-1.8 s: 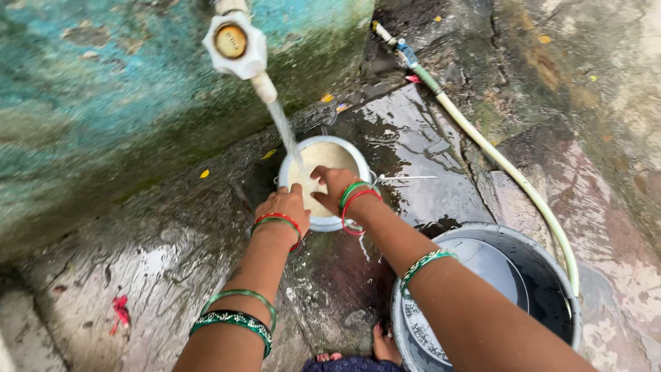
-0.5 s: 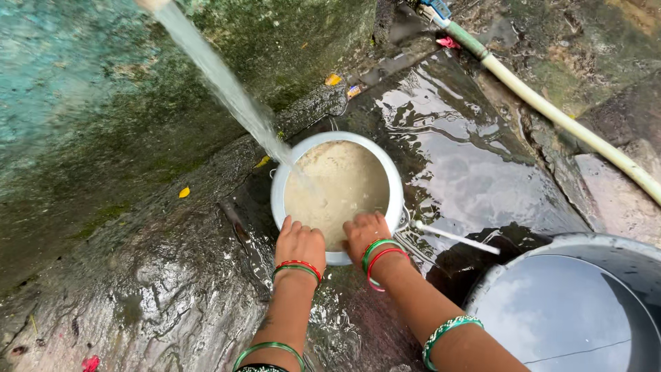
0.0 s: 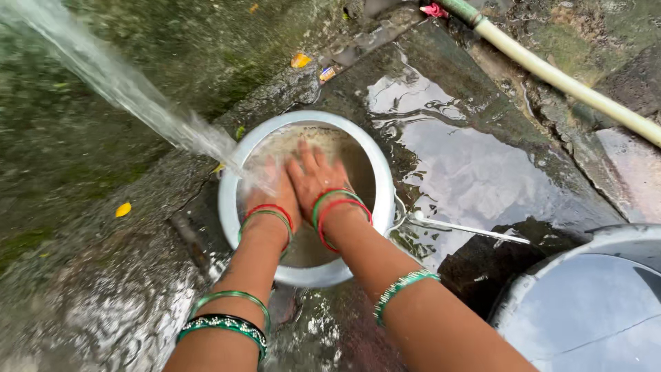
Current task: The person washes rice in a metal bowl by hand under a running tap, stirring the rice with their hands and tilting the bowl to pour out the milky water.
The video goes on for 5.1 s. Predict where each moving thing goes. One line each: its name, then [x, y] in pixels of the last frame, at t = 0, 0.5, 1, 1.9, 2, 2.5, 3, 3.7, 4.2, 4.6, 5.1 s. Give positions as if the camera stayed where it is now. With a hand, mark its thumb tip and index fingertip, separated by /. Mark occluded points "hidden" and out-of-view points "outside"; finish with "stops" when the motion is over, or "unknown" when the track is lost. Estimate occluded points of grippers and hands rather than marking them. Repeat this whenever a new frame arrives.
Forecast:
left hand: [290, 201]/[283, 168] [297, 233]/[295, 206] [306, 227]/[302, 189] [316, 228]/[290, 175] [317, 241]/[296, 197] [316, 252]/[315, 243] [304, 205]/[298, 196] [309, 221]/[309, 223] [251, 150]/[263, 154] [129, 137]/[166, 157] unknown
right hand: [309, 192]/[295, 162] [329, 232]/[316, 200] [325, 213]/[316, 178] [331, 210]/[317, 174] [332, 228]/[325, 192] [340, 225]/[333, 212] [319, 197]/[308, 175] [328, 228]/[329, 223] [270, 180]/[266, 177] [205, 172]/[225, 150] outside

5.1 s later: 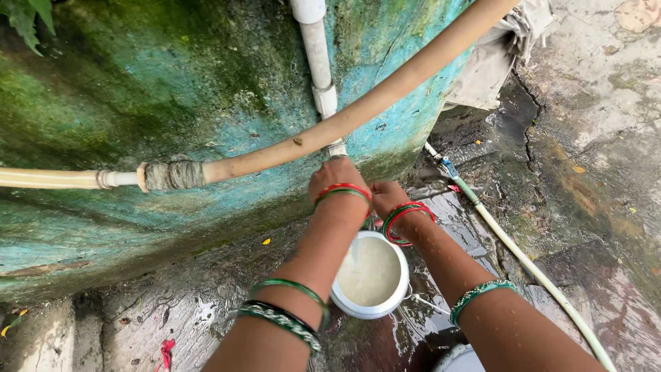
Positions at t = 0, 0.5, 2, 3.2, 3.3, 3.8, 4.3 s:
metal pot of rice: [369, 274] [369, 274] [370, 262] [367, 259] [369, 263] [371, 280] [371, 292]
white tap knob: [340, 172] [345, 185] hidden hidden hidden hidden hidden
left hand: [370, 185]/[342, 176] [361, 198]/[354, 158] [372, 297]/[370, 296] [353, 293]/[352, 287] [360, 290]/[358, 288] [357, 307]/[356, 309] [363, 318]/[362, 303]
right hand: [364, 196]/[360, 197] [370, 201]/[368, 204] [396, 294]/[391, 291] [377, 298]/[374, 289] [380, 298]/[378, 289] [380, 324]/[381, 314] [383, 326]/[387, 311]

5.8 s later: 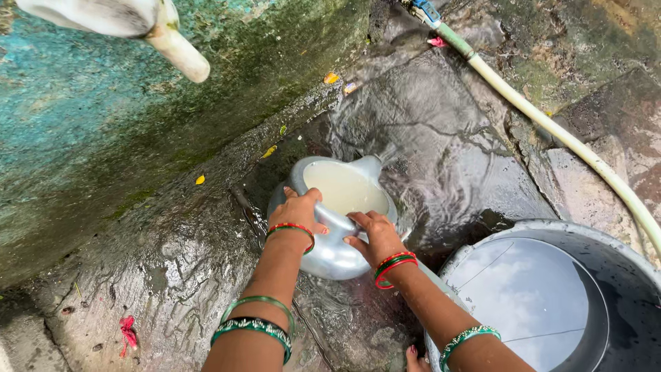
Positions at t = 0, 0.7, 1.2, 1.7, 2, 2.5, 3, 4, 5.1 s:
left hand: [326, 235]/[318, 198] [324, 230]/[320, 195] [326, 228]/[320, 194] [328, 228]/[319, 193] [327, 228]/[319, 193] [329, 225]/[323, 191] [331, 221]/[328, 186] [344, 212]/[339, 178] [345, 219]/[338, 181]
right hand: [347, 243]/[350, 219] [348, 236]/[349, 212] [349, 234]/[350, 210] [350, 233]/[350, 208] [349, 232]/[350, 206] [351, 232]/[353, 206] [352, 231]/[355, 206] [363, 222]/[367, 200] [362, 231]/[368, 210]

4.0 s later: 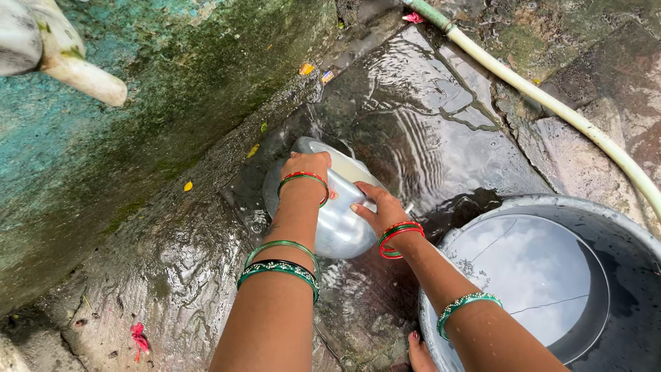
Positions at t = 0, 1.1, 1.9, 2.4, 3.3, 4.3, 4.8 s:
metal pot of rice: [328, 198] [325, 201] [298, 199] [293, 176] [110, 253] stops
white tap knob: hidden hidden hidden hidden outside [33, 72] [27, 53]
left hand: [332, 201]/[324, 166] [333, 208]/[323, 169] [297, 252]/[278, 223] [289, 226]/[278, 215] [8, 174]/outside [50, 47]/outside [22, 21]/[84, 98]
right hand: [353, 209]/[356, 185] [353, 218]/[358, 195] [340, 234]/[327, 226] [327, 205]/[321, 205] [225, 162]/[226, 146] [182, 136]/[179, 124] [193, 126]/[190, 114]

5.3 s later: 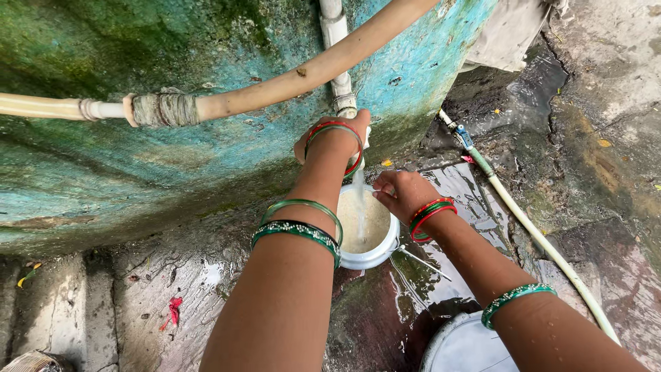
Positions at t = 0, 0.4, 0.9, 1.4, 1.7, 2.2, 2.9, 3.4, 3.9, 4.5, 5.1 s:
left hand: [361, 113]/[344, 143] [355, 115]/[355, 153] [354, 111]/[346, 147] [351, 119]/[338, 149] [371, 126]/[346, 124] [366, 136]/[335, 133] [365, 131]/[338, 129] [366, 129]/[339, 128] [365, 129]/[337, 128] [369, 128]/[338, 135] [368, 128]/[333, 132]
right hand: [379, 195]/[379, 187] [380, 197]/[380, 190] [381, 197]/[381, 191] [385, 197]/[384, 193] [386, 203]/[386, 198] [388, 205]/[387, 197] [387, 204]/[386, 198] [389, 206]/[387, 199] [391, 207]/[389, 200] [397, 203]/[395, 197] [398, 206]/[397, 199]

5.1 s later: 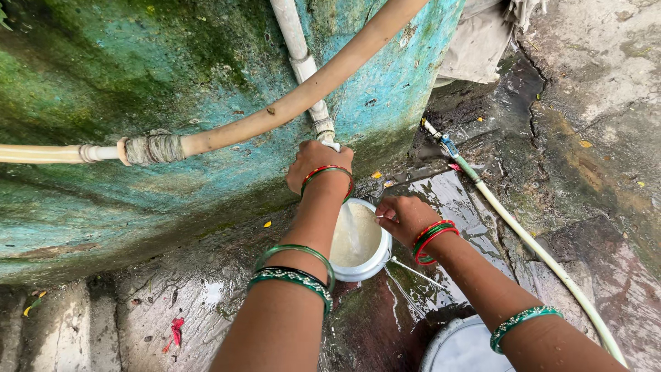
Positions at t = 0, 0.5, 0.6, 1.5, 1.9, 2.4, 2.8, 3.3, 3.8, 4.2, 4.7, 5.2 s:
metal pot of rice: [352, 239] [352, 239] [352, 239] [352, 239] [352, 239] [352, 239] [352, 239] [362, 237] [354, 244] [338, 296] [328, 321] [321, 279]
left hand: [346, 150]/[315, 156] [344, 154]/[313, 154] [331, 153]/[321, 142] [338, 159]/[324, 153] [344, 171]/[321, 148] [311, 221]/[288, 218] [340, 258]/[325, 254] [334, 246]/[314, 246] [324, 261]/[311, 254] [310, 302]/[301, 298] [302, 332]/[292, 313] [296, 284]/[285, 269]
right hand: [382, 222]/[382, 215] [378, 223]/[378, 215] [379, 224]/[379, 217] [367, 223]/[368, 215] [372, 223]/[372, 217] [371, 246]/[370, 240] [385, 259]/[387, 251] [381, 249]/[404, 249] [380, 248]/[393, 258] [378, 304]/[387, 312] [386, 345]/[388, 341] [383, 299]/[392, 304]

